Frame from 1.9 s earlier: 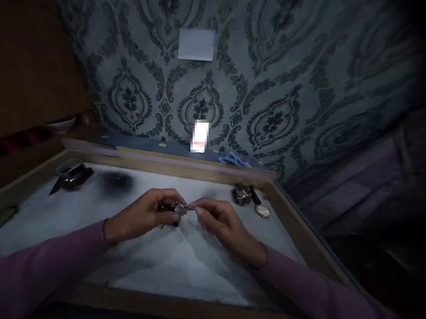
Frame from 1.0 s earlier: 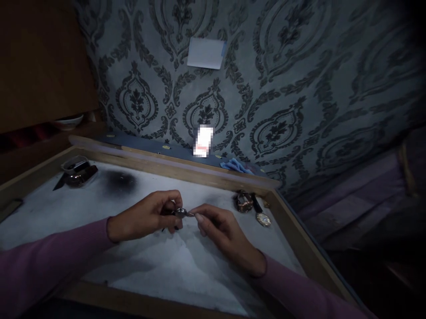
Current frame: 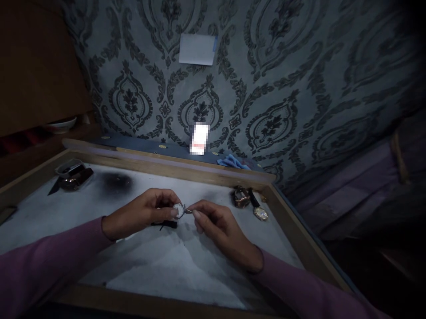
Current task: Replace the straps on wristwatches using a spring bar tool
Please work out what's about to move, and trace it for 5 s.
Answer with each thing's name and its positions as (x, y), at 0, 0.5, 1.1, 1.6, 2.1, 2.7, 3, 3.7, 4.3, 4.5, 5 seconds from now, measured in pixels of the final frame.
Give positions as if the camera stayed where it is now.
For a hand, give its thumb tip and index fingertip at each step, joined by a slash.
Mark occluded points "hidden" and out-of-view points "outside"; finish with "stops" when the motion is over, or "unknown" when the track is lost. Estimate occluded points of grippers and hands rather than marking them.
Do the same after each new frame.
thin metal spring bar tool: (190, 212) (188, 214) (188, 217) (188, 218) (188, 218) (188, 218) stops
right hand: (192, 212)/(186, 217) (191, 216)/(181, 217) (190, 218)/(179, 220) (192, 220)/(178, 220) (193, 219)/(180, 220) (193, 220)/(179, 219) (192, 221)/(179, 220) (192, 223)/(179, 221) stops

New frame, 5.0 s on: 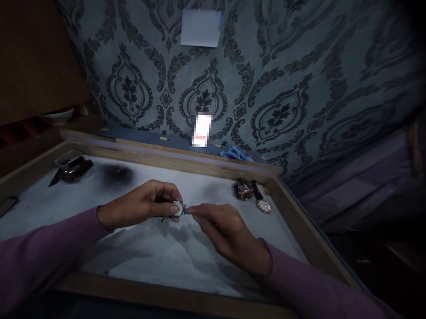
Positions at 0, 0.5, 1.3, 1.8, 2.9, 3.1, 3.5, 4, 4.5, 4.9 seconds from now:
silver wristwatch with black strap: (178, 209) (178, 209) (178, 210) (178, 210) (178, 211) (178, 211) (177, 211) (177, 212) (179, 205) (184, 215)
thin metal spring bar tool: (189, 213) (189, 213) (189, 214) (189, 215) (190, 217) (190, 217) (189, 216) (189, 217) (197, 202) (196, 209)
left hand: (185, 211)/(181, 212) (185, 212)/(191, 213) (183, 211)/(187, 212) (182, 212)/(187, 213) (184, 214)/(183, 215) (185, 215)/(183, 215) (185, 213)/(183, 214) (184, 215)/(182, 215) (181, 208)/(187, 199) (188, 217)/(188, 209)
right hand: (196, 216)/(180, 214) (195, 217)/(179, 215) (194, 215)/(181, 217) (194, 216)/(180, 218) (194, 219)/(187, 224) (195, 219)/(186, 224) (190, 213)/(185, 224) (190, 215)/(188, 227) (197, 199)/(195, 209) (184, 212)/(188, 220)

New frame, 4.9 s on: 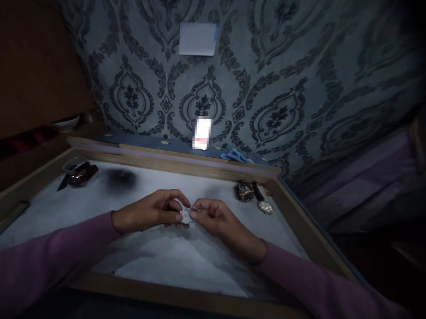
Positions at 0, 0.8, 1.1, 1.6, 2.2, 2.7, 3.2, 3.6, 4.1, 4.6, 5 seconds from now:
silver wristwatch with black strap: (186, 216) (193, 202) (193, 199) (192, 207) (191, 207) (191, 202) (187, 204) (184, 203) (181, 204) (183, 198) (174, 199)
left hand: (189, 218)/(190, 210) (185, 205)/(191, 197) (187, 202)/(189, 201) (193, 194)/(183, 208) (191, 192)/(187, 202) (186, 192)/(189, 192) (184, 201)/(183, 198) (183, 198)/(183, 193) (187, 193)/(183, 198) (189, 196)/(188, 199) (190, 205)/(187, 205)
right hand: (185, 212)/(190, 221) (196, 197)/(205, 208) (196, 192)/(201, 206) (194, 202)/(191, 216) (190, 204)/(189, 217) (191, 199)/(189, 209) (188, 210)/(186, 204) (182, 205)/(187, 209) (175, 209)/(188, 212) (177, 203)/(188, 212) (176, 210)/(184, 217)

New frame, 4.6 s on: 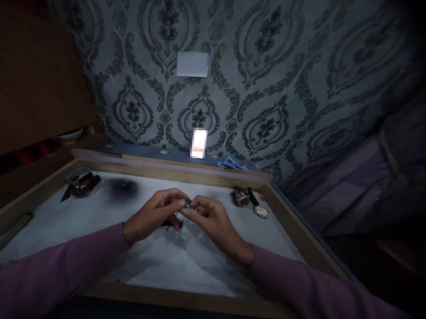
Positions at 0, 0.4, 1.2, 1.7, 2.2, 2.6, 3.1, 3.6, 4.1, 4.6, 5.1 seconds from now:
thin metal spring bar tool: (198, 210) (197, 215) (198, 211) (202, 209) (205, 207) (203, 200) (194, 206) stops
left hand: (191, 201)/(190, 205) (193, 210)/(190, 211) (189, 202)/(184, 209) (193, 207)/(184, 216) (193, 207)/(188, 215) (190, 203)/(186, 211) stops
right hand: (181, 209)/(191, 217) (180, 215)/(187, 222) (187, 213)/(184, 220) (187, 209)/(188, 222) (191, 206)/(196, 214) (198, 200)/(198, 208) (194, 205)/(193, 215) stops

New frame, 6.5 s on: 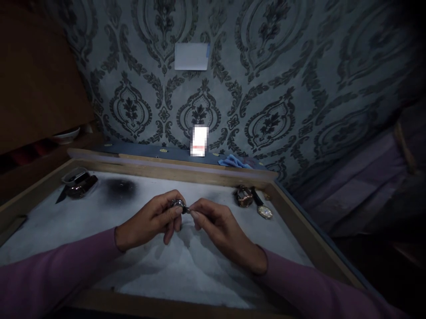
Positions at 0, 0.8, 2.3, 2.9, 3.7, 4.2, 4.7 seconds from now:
left hand: (188, 206)/(185, 214) (187, 208)/(183, 218) (185, 208)/(180, 211) (182, 217)/(178, 213) stops
right hand: (190, 211)/(189, 222) (189, 213)/(191, 225) (191, 215)/(186, 216) (190, 213)/(191, 223) (189, 215)/(192, 223) (190, 216)/(179, 216) (189, 216)/(179, 216)

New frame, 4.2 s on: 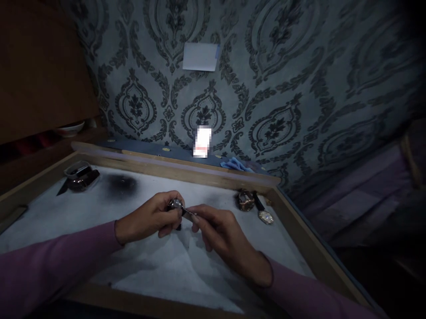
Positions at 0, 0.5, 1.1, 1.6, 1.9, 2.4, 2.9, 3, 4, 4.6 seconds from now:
right hand: (192, 216)/(181, 215) (191, 216)/(180, 215) (192, 217)/(180, 218) (195, 220)/(181, 227) (192, 218)/(181, 223) (189, 217)/(180, 211) (187, 218)/(181, 218) (187, 218)/(180, 218) (187, 217)/(184, 226) (192, 213)/(196, 234)

